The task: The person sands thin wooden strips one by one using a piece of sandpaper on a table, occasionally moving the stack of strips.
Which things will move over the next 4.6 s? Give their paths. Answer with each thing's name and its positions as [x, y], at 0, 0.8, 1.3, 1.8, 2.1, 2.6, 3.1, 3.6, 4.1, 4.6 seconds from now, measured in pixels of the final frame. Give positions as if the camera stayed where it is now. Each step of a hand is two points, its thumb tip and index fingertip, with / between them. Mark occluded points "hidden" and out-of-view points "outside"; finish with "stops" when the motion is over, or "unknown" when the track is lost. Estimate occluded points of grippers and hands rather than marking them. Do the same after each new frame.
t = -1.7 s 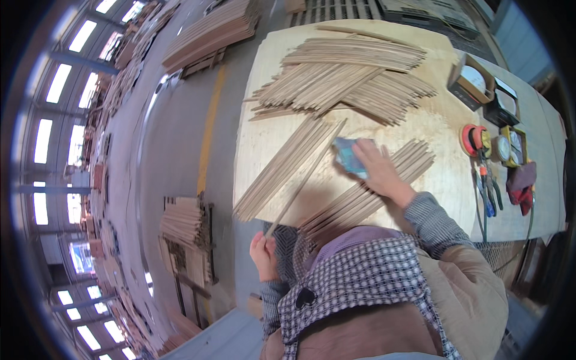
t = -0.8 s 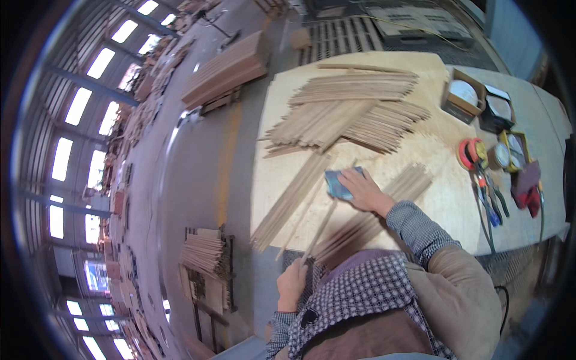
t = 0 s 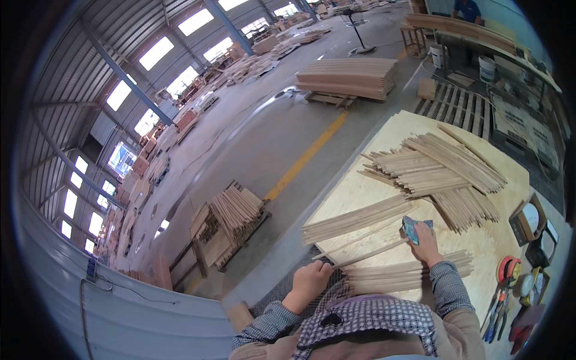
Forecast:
blue-green sandpaper pad: [414, 229] [371, 247] [399, 232] [408, 233] [373, 243] [404, 233] [363, 228] [388, 232] [369, 260] [371, 255]
thin wooden strip: [373, 253] [372, 252] [371, 248] [368, 251] [366, 250] [365, 250] [363, 227] [398, 225] [373, 257] [373, 255]
left hand: [330, 271]/[326, 270] [320, 272]/[317, 268] [320, 266]/[314, 264] [316, 265]/[310, 261] [317, 263]/[309, 260] [319, 262]/[310, 263] [309, 239]/[305, 231] [344, 261]/[349, 249] [327, 277]/[333, 267] [326, 274]/[328, 267]
right hand: [410, 242]/[416, 227] [375, 253]/[376, 244] [394, 239]/[395, 232] [404, 241]/[407, 232] [372, 252]/[371, 244] [403, 239]/[405, 232] [368, 232]/[370, 225] [390, 229]/[384, 226] [370, 264]/[368, 261] [378, 255]/[377, 256]

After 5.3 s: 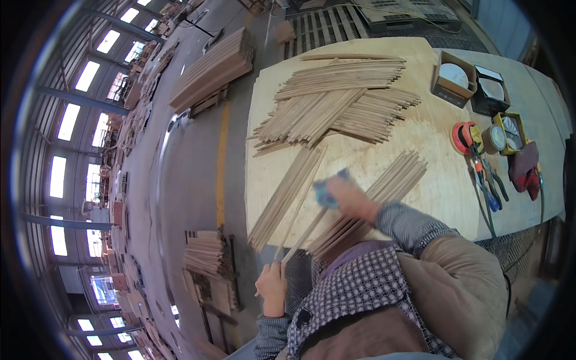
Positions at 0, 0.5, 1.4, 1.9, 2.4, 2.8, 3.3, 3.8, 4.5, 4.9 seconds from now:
blue-green sandpaper pad: [330, 190] [313, 227] [314, 214] [334, 179] [335, 173] [336, 180] [392, 160] [396, 160] [328, 184] [329, 181]
thin wooden strip: [311, 228] [316, 224] [317, 219] [321, 219] [321, 219] [327, 222] hidden hidden hidden hidden
thin wooden strip: [299, 205] [299, 205] [299, 205] [299, 205] [299, 205] [299, 205] [299, 205] [299, 205] [301, 227] [304, 229]
left hand: [284, 262]/[281, 264] [289, 267]/[286, 265] [294, 267]/[291, 264] [295, 266]/[294, 266] [295, 270]/[299, 274] [300, 268]/[300, 269] [332, 222]/[331, 220] [321, 242]/[316, 232] [287, 268]/[283, 262] [282, 271]/[277, 273]
right hand: [332, 199]/[324, 192] [321, 230]/[312, 226] [322, 218]/[315, 211] [339, 189]/[333, 174] [340, 185]/[334, 174] [343, 187]/[334, 177] [407, 171]/[393, 153] [407, 170]/[398, 153] [342, 189]/[332, 176] [338, 191]/[327, 176]

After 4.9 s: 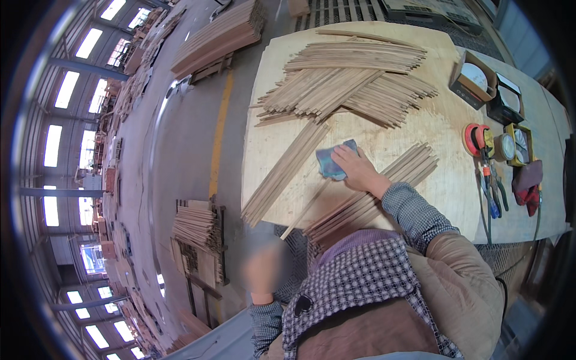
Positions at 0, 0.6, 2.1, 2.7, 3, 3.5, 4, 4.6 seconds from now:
blue-green sandpaper pad: [336, 160] [345, 151] [297, 204] [344, 152] [309, 190] [331, 159] [337, 152] [296, 211]
thin wooden strip: [306, 208] [314, 202] [301, 202] [308, 199] [303, 197] [302, 196] [303, 199] [301, 206]
left hand: [277, 250]/[270, 251] [273, 249]/[266, 251] [258, 242]/[255, 243] [263, 241]/[257, 239] [252, 243]/[247, 240] [253, 240]/[248, 238] [252, 240]/[253, 245] [263, 243]/[260, 249]
right hand: [343, 171]/[335, 155] [358, 159]/[347, 146] [308, 207]/[303, 202] [348, 156]/[347, 150] [319, 192]/[310, 185] [332, 164]/[331, 158] [341, 165]/[336, 153] [306, 211]/[300, 206]

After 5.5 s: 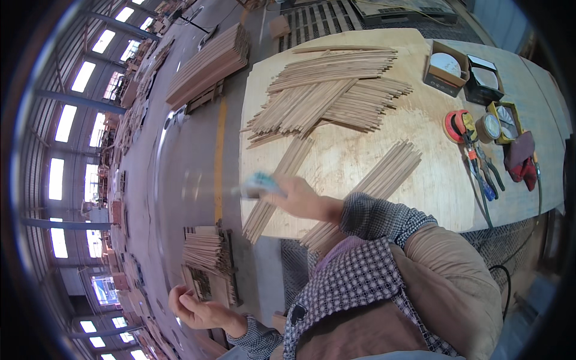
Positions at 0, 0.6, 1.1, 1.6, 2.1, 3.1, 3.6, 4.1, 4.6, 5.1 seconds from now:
blue-green sandpaper pad: [263, 186] [311, 207] [316, 171] [337, 161] [303, 201] [326, 172] [294, 200] [326, 173] [297, 194] [317, 181]
thin wooden strip: [236, 191] [289, 213] [287, 205] [300, 212] [290, 221] [284, 220] [279, 217] [283, 218] [279, 215] [280, 222]
left hand: [179, 297]/[172, 286] [237, 251]/[245, 246] [235, 244]/[250, 249] [257, 262]/[266, 266] [234, 254]/[249, 263] [251, 248]/[244, 250] [242, 242]/[237, 245] [243, 243]/[239, 247] [248, 237]/[244, 235] [247, 240]/[247, 242]
right hand: [265, 196]/[265, 189] [309, 193]/[306, 200] [316, 173]/[317, 172] [331, 168]/[331, 164] [305, 208]/[303, 204] [326, 181]/[320, 171] [309, 200]/[305, 192] [332, 181]/[326, 171] [307, 198]/[299, 186] [323, 189]/[317, 182]

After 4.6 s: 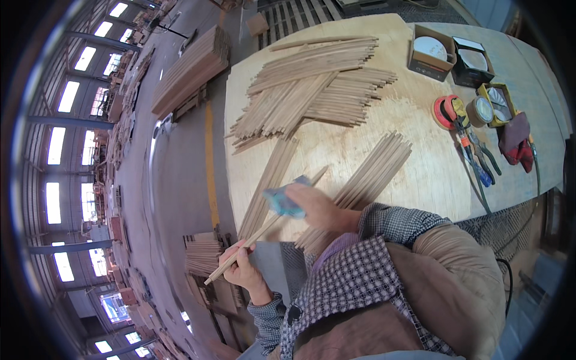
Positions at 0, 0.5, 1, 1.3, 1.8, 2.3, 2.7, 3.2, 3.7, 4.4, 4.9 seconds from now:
blue-green sandpaper pad: [286, 199] [306, 183] [284, 205] [309, 184] [294, 202] [312, 181] [301, 192] [296, 202] [303, 190] [326, 188] [337, 191]
thin wooden strip: [269, 224] [270, 230] [268, 230] [269, 233] [271, 234] [268, 234] [269, 237] [269, 237] [274, 236] [324, 198] [342, 197]
left hand: [240, 249]/[236, 247] [240, 252]/[241, 253] [242, 253]/[237, 249] [243, 255]/[240, 255] [239, 252]/[239, 255] [242, 256]/[238, 252] [240, 259]/[241, 259] [241, 258]/[245, 262] [242, 260]/[248, 266] [292, 234]/[297, 239] [314, 228]/[314, 224]
right hand: [297, 202]/[288, 191] [313, 190]/[307, 183] [300, 208]/[288, 200] [309, 196]/[303, 186] [305, 206]/[303, 199] [319, 191]/[313, 182] [304, 202]/[303, 197] [305, 209]/[299, 202] [311, 198]/[306, 190] [327, 182]/[328, 179] [340, 188]/[341, 179]

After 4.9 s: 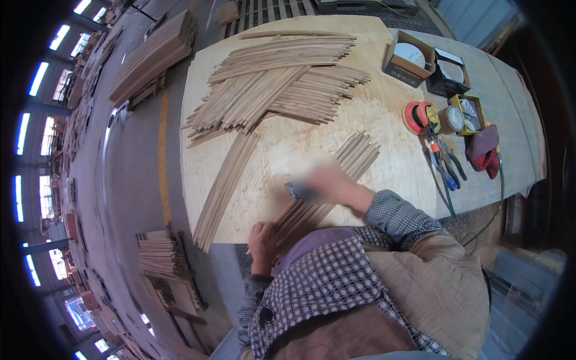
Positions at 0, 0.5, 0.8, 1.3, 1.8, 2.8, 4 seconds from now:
blue-green sandpaper pad: [300, 190] [302, 197] [304, 177] [306, 179] [299, 185] [259, 187] [275, 169]
thin wooden strip: [304, 196] [296, 207] stops
thin wooden strip: hidden hidden hidden [238, 193] [239, 196] [230, 233] [233, 228]
left hand: [273, 229]/[273, 224] [287, 234]/[282, 220] [239, 238]/[234, 237] [207, 247]/[211, 246] [212, 256]/[212, 254] [162, 298]/[191, 302] [170, 301]/[179, 291]
right hand: [302, 187]/[304, 178] [305, 195]/[304, 190] [313, 192]/[307, 173] [309, 195]/[308, 183] [304, 199]/[303, 186] [269, 198]/[258, 181] [272, 179]/[270, 172]

